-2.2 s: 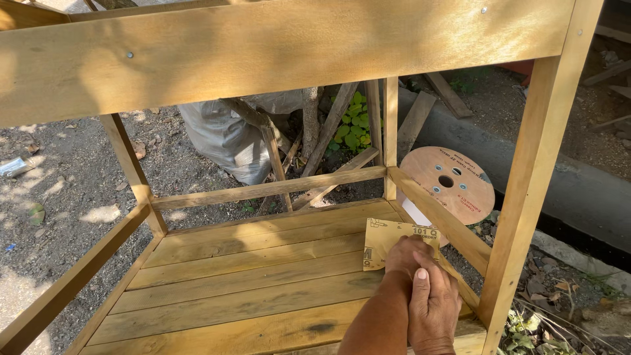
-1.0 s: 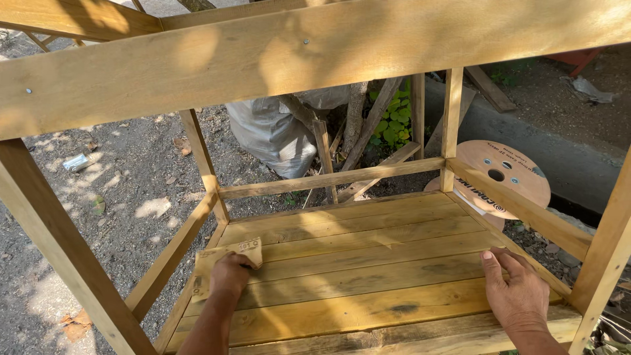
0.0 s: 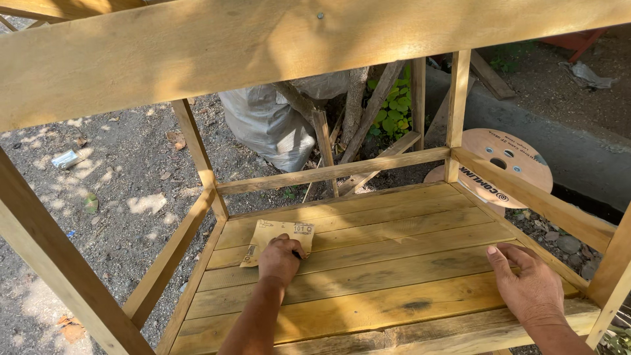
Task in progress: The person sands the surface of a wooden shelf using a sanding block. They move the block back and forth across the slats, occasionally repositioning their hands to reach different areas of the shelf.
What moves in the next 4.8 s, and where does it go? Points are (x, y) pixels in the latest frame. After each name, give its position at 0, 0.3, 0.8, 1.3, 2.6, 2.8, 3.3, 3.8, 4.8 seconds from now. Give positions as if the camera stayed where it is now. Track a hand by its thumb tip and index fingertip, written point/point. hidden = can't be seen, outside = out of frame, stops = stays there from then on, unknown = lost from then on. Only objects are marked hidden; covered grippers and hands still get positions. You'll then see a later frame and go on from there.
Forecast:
yellow-brown sandpaper sanding block: (278, 244) (229, 253) (296, 239) (421, 219) (239, 252) (240, 258) (398, 236) (384, 232) (382, 227)
left hand: (292, 254)/(301, 257) (240, 265)/(251, 262) (309, 247)/(319, 251) (440, 229)/(448, 226) (261, 262)/(248, 249) (265, 255)/(261, 241) (420, 243)/(423, 233) (409, 247)/(405, 224) (413, 226)/(411, 214)
right hand: (489, 250)/(499, 253) (484, 250)/(487, 258) (495, 242)/(482, 251) (517, 246)/(496, 241) (511, 249)/(500, 247) (505, 248)/(496, 249) (501, 251)/(491, 253) (495, 251)/(486, 257) (449, 251)/(449, 235)

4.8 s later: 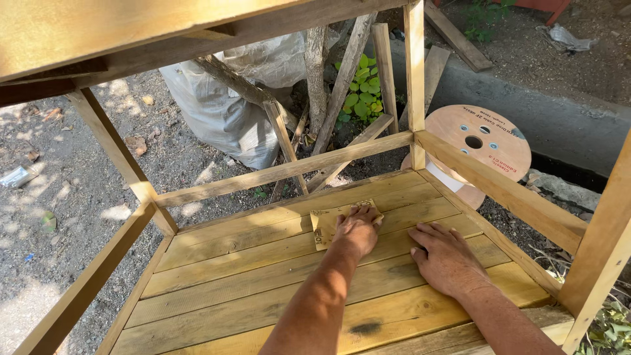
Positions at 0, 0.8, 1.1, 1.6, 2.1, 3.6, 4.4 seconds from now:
yellow-brown sandpaper sanding block: (345, 225) (343, 248) (347, 230) (330, 231) (323, 233) (325, 230) (344, 235)
left hand: (377, 221)/(376, 207) (374, 253)/(378, 241) (370, 245)/(377, 225) (354, 239)/(358, 227) (346, 237)/(353, 228) (351, 229)/(357, 217) (370, 247)/(374, 231)

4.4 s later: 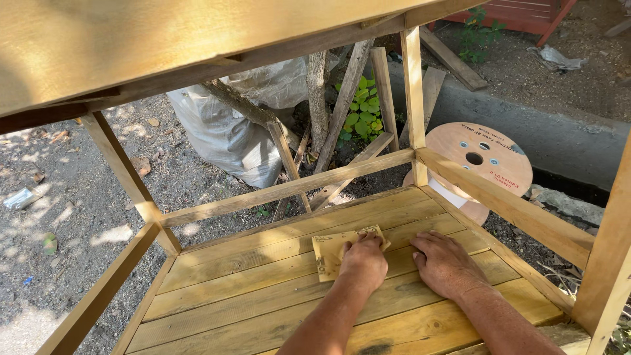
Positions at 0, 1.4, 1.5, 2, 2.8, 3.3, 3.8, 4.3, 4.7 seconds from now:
yellow-brown sandpaper sanding block: (349, 252) (370, 247) (365, 254) (340, 261) (321, 249) (318, 244) (313, 244) (316, 246) (321, 249)
left hand: (376, 265)/(379, 248) (394, 257)/(402, 242) (388, 260)/(397, 241) (366, 271)/(371, 254) (346, 254)/(348, 242) (342, 244)/(347, 238) (338, 254)/(331, 230) (341, 256)/(343, 236) (347, 248)/(353, 242)

